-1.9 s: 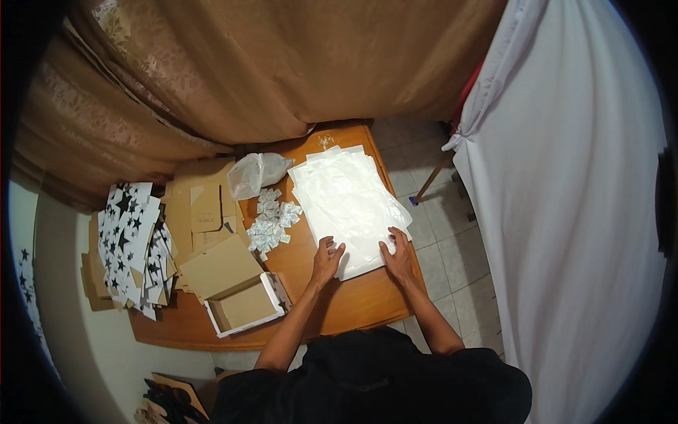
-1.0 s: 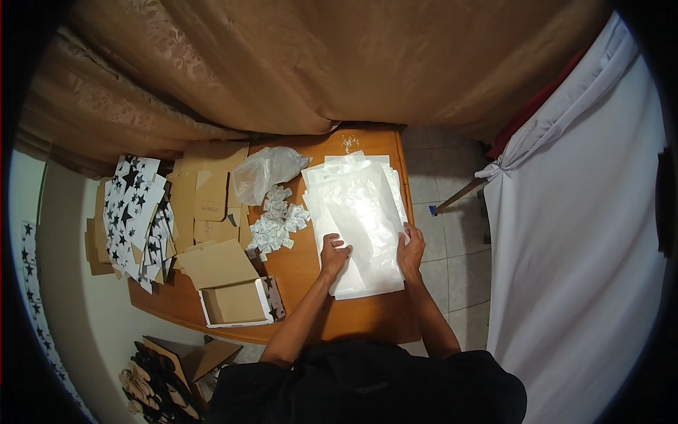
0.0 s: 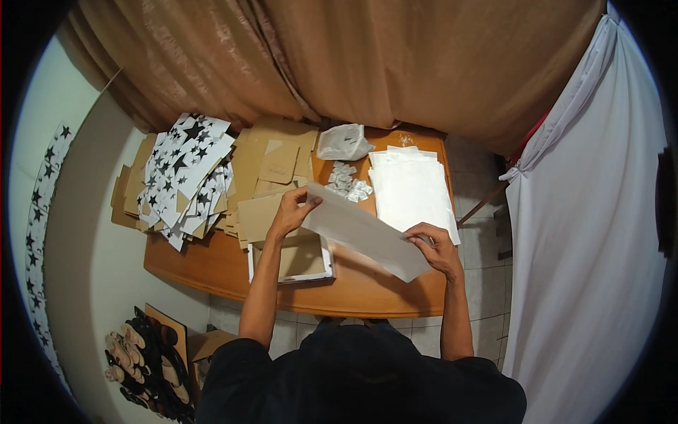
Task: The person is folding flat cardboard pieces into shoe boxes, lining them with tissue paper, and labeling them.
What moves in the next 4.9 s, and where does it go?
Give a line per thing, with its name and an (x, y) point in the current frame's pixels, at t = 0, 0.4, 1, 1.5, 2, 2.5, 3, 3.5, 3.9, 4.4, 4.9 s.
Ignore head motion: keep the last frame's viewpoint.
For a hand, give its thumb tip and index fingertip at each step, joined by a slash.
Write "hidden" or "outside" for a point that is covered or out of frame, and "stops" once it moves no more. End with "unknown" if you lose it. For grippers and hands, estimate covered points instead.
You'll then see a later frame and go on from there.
star-patterned shoe box: (290, 255) (290, 255) (290, 255) (290, 255) (290, 255) (290, 255) (290, 255) (290, 255) (290, 255) (291, 245) (276, 254)
white tissue paper sheet: (363, 232) (290, 246) (288, 253) (291, 253) (284, 252) (294, 262) (300, 264) (301, 266) (302, 265) (286, 263) (261, 271)
left hand: (321, 200)/(321, 197) (250, 221)/(255, 219) (253, 250)/(254, 249) (257, 253)/(254, 256) (274, 263)/(273, 249) (288, 278)/(286, 252) (286, 280)/(292, 253) (284, 277)/(294, 255) (282, 274)/(293, 253) (277, 254)/(277, 245) (249, 272)/(246, 265)
right hand: (411, 241)/(405, 237) (362, 261)/(364, 242) (337, 230)/(347, 213) (337, 231)/(347, 215) (311, 257)/(310, 241) (316, 261)/(310, 244) (321, 260)/(316, 247) (326, 267)/(325, 249) (322, 269)/(328, 249) (322, 251)/(322, 238) (320, 266)/(319, 253)

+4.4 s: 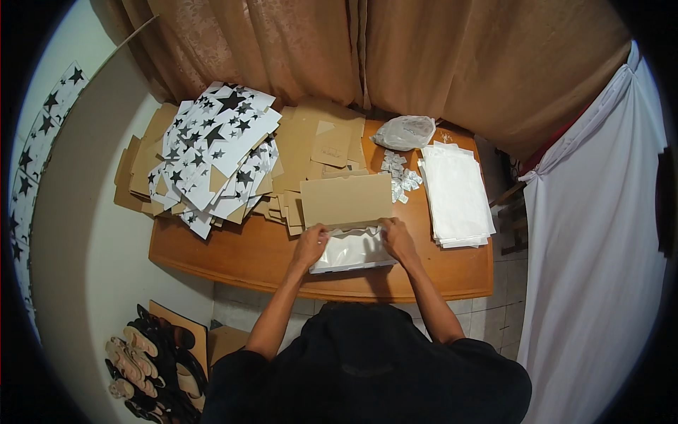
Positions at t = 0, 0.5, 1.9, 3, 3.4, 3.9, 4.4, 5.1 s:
star-patterned shoe box: (350, 231) (328, 249) (316, 246) stops
white tissue paper sheet: (351, 249) (321, 260) stops
small silica gel packet: hidden hidden hidden (399, 210) (379, 229) (327, 262) hidden hidden
left hand: (331, 241)/(328, 232) (294, 263)/(289, 255) (398, 223)/(392, 218) (398, 211)/(396, 208) (374, 229)/(372, 228) (325, 264)/(323, 263) (284, 270)/(275, 262) (285, 194)/(283, 178)
right hand: (382, 237)/(381, 224) (377, 252)/(376, 238) (415, 219)/(415, 210) (401, 210)/(404, 209) (382, 229)/(381, 226) (332, 262)/(330, 257) (347, 255)/(346, 247) (320, 192)/(316, 173)

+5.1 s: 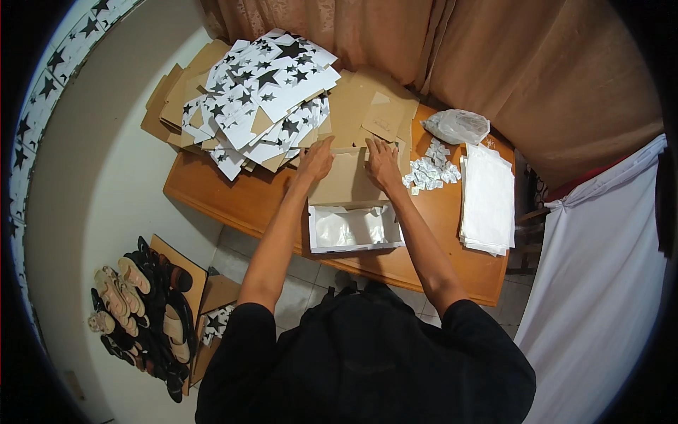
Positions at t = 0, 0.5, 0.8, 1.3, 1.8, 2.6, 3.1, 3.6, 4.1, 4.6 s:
left hand: (331, 154)/(333, 137) (334, 184)/(339, 178) (340, 226)/(342, 218) (345, 250)/(351, 235) (345, 243)/(349, 229) (347, 217)/(349, 209) (345, 236)/(348, 229) (344, 243)/(348, 238) (344, 249)/(349, 241) (347, 249)/(348, 243)
right hand: (367, 161)/(368, 140) (375, 185)/(371, 175) (374, 221)/(374, 216) (371, 250)/(368, 232) (373, 245)/(369, 233) (377, 219)/(375, 214) (369, 238)/(368, 227) (369, 246)/(365, 240) (365, 253)/(364, 245) (361, 256)/(355, 245)

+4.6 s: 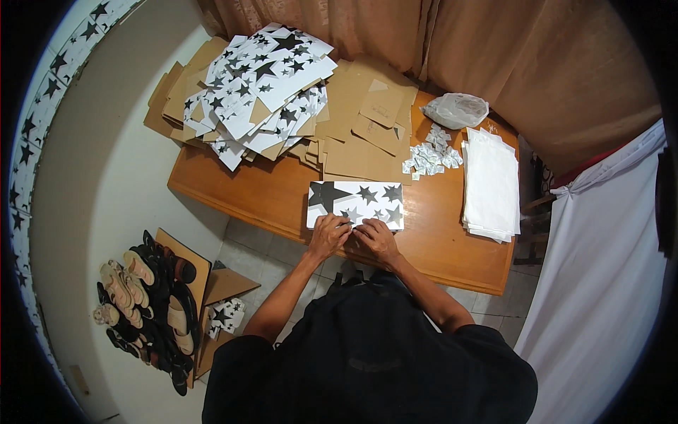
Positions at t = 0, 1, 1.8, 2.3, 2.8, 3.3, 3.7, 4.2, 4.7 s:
star-patterned shoe box: (356, 206) (355, 207) (348, 207) (350, 208) (327, 266) (181, 418) hidden hidden hidden
left hand: (348, 234)/(349, 228) (348, 235)/(347, 228) (366, 243)/(359, 237) (393, 246)/(367, 237) (334, 299)/(313, 297) outside unknown
right hand: (362, 241)/(356, 231) (361, 238)/(358, 227) (384, 197)/(387, 183) (396, 202)/(392, 184) (363, 256)/(348, 231) (224, 395)/(176, 378) unknown

